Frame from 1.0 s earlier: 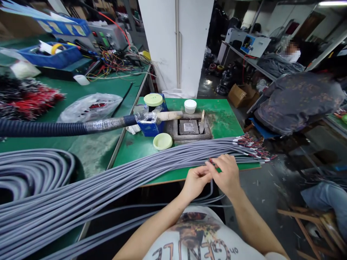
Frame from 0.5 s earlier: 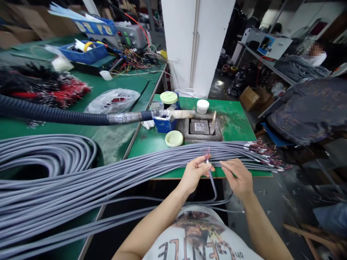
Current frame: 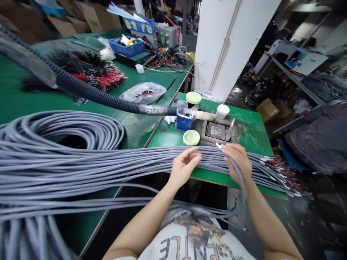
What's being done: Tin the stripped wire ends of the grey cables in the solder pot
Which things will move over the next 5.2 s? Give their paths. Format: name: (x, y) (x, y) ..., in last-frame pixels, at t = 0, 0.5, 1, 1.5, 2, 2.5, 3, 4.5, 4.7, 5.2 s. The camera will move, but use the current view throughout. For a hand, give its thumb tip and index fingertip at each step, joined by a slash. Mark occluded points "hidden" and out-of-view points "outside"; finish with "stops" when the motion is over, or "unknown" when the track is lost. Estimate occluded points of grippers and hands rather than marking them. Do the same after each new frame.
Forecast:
grey cable with stripped wire ends: (239, 173) (224, 149) (216, 154) (238, 142) (232, 142) (245, 149) (234, 196) (244, 208) (245, 208) (242, 210)
left hand: (200, 157)/(199, 148) (186, 156)/(189, 152) (185, 157)/(189, 151) (185, 156)/(188, 152) (186, 156)/(188, 151) (188, 156)/(190, 152) (232, 173)/(235, 182) (240, 180)/(237, 185) (237, 176)/(234, 176) (236, 173)/(234, 172)
right hand: (224, 158)/(220, 151) (196, 125)/(195, 126) (190, 126)/(191, 127) (220, 118)/(220, 119) (220, 120)/(221, 121) (227, 131)/(225, 128) (235, 197)/(231, 192) (241, 193)/(236, 198) (240, 192)/(236, 199) (237, 193)/(235, 201)

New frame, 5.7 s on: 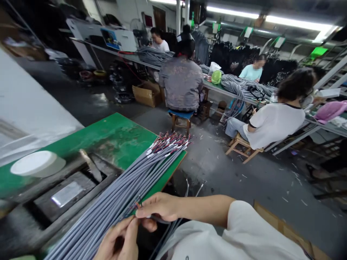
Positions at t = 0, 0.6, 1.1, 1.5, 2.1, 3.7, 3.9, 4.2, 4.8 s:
grey cable with stripped wire ends: (157, 219) (131, 227) outside outside (81, 241) outside outside outside outside
left hand: (135, 221)/(131, 220) (108, 241)/(102, 249) outside outside outside outside outside/(74, 251) outside outside/(91, 252)
right hand: (136, 218)/(140, 221) (110, 253)/(125, 232) outside outside outside unknown

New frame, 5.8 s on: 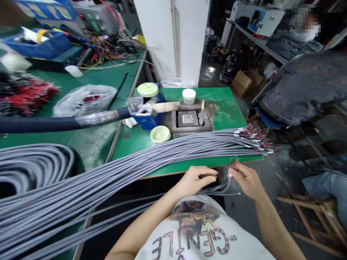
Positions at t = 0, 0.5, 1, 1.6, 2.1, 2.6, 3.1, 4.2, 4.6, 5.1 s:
grey cable with stripped wire ends: hidden (221, 188) (243, 167) (224, 166) (227, 173) (217, 172) (215, 174) (211, 179) (205, 151) (199, 146)
left hand: (214, 177)/(218, 175) (220, 165)/(219, 158) (225, 172)/(223, 168) (221, 165)/(221, 162) (224, 166)/(224, 167) (203, 153)/(202, 154) (202, 154)/(201, 155) (186, 156)/(186, 157) (170, 158)/(171, 155) (172, 158)/(174, 156)
right hand: (232, 171)/(231, 175) (227, 188)/(225, 188) (248, 165)/(237, 163) (233, 179)/(231, 185) (225, 176)/(225, 186) (218, 179)/(225, 190) (215, 180)/(224, 189) (189, 152)/(197, 160) (165, 127)/(174, 132) (158, 130)/(163, 132)

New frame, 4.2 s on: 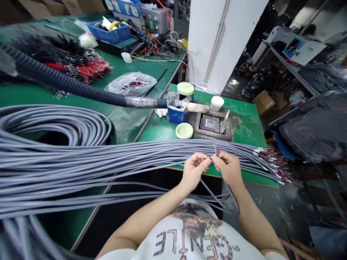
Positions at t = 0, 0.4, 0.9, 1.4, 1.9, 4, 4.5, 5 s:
grey cable with stripped wire ends: (230, 189) (227, 160) (219, 153) (213, 171) (214, 171) (235, 158) (241, 159) (244, 181)
left hand: (210, 159)/(208, 160) (191, 156)/(193, 153) (192, 157)/(194, 155) (184, 141)/(188, 141) (188, 142)/(191, 144) unknown
right hand: (213, 156)/(218, 166) (195, 127)/(202, 133) (184, 127)/(188, 130) (187, 140)/(190, 145) (189, 136)/(191, 141) (216, 123)/(216, 124) (218, 121)/(222, 126) (226, 145)/(230, 154)

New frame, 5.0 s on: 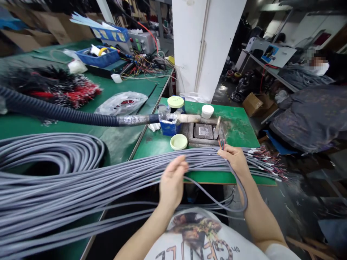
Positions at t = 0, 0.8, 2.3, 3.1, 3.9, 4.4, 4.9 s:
grey cable with stripped wire ends: (240, 184) (220, 182) (223, 155) (212, 131) (220, 128) (230, 130) (233, 132)
left hand: (192, 167)/(191, 158) (206, 172)/(206, 166) (180, 161)/(182, 153) (175, 165)/(176, 161) stops
right hand: (218, 151)/(223, 159) (215, 174)/(215, 157) (200, 150)/(192, 147) (181, 127)/(180, 126) (194, 122)/(193, 121) (212, 119)/(211, 120) (213, 124)/(211, 123)

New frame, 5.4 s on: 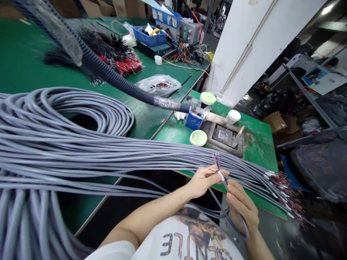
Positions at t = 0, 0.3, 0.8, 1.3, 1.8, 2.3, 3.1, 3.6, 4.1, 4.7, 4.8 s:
grey cable with stripped wire ends: (230, 196) (235, 204) (233, 216) (226, 233) hidden hidden hidden hidden hidden hidden hidden
grey cable with stripped wire ends: hidden hidden hidden hidden (215, 202) (247, 190) (226, 197) (229, 191) (225, 190) (224, 192) (230, 204)
left hand: (222, 176)/(228, 175) (229, 186)/(233, 190) (238, 196)/(235, 209) (233, 183)/(234, 177) (227, 180)/(227, 174) (225, 182)/(226, 180) (223, 178)/(224, 180) (219, 171)/(217, 169) (215, 169)/(215, 167) (219, 173)/(217, 173) (223, 182)/(223, 182)
right hand: (228, 198)/(228, 194) (238, 196)/(232, 192) (229, 214)/(230, 220) (264, 257)/outside (219, 208)/(212, 207) (249, 199)/(242, 187) (228, 212)/(223, 206) (227, 191)/(221, 194) (221, 188)/(217, 191) (221, 187)/(215, 183) (225, 184)/(216, 176)

